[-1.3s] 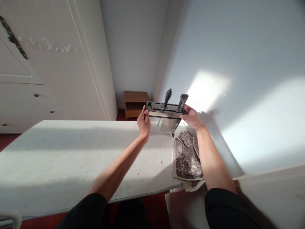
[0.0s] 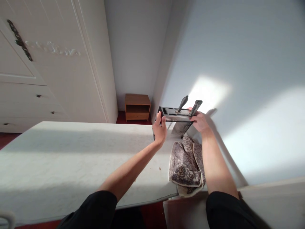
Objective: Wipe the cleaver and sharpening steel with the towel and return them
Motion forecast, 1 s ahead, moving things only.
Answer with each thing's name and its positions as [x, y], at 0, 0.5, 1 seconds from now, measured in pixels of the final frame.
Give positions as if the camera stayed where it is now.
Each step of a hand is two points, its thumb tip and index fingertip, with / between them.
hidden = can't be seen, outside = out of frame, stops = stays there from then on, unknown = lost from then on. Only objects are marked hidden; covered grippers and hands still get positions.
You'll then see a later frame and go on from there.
left hand: [164, 116]/[161, 111] [151, 121]/[154, 121] [116, 151]/[116, 155]
right hand: [188, 117]/[188, 111] [193, 123]/[197, 119] [139, 150]/[140, 144]

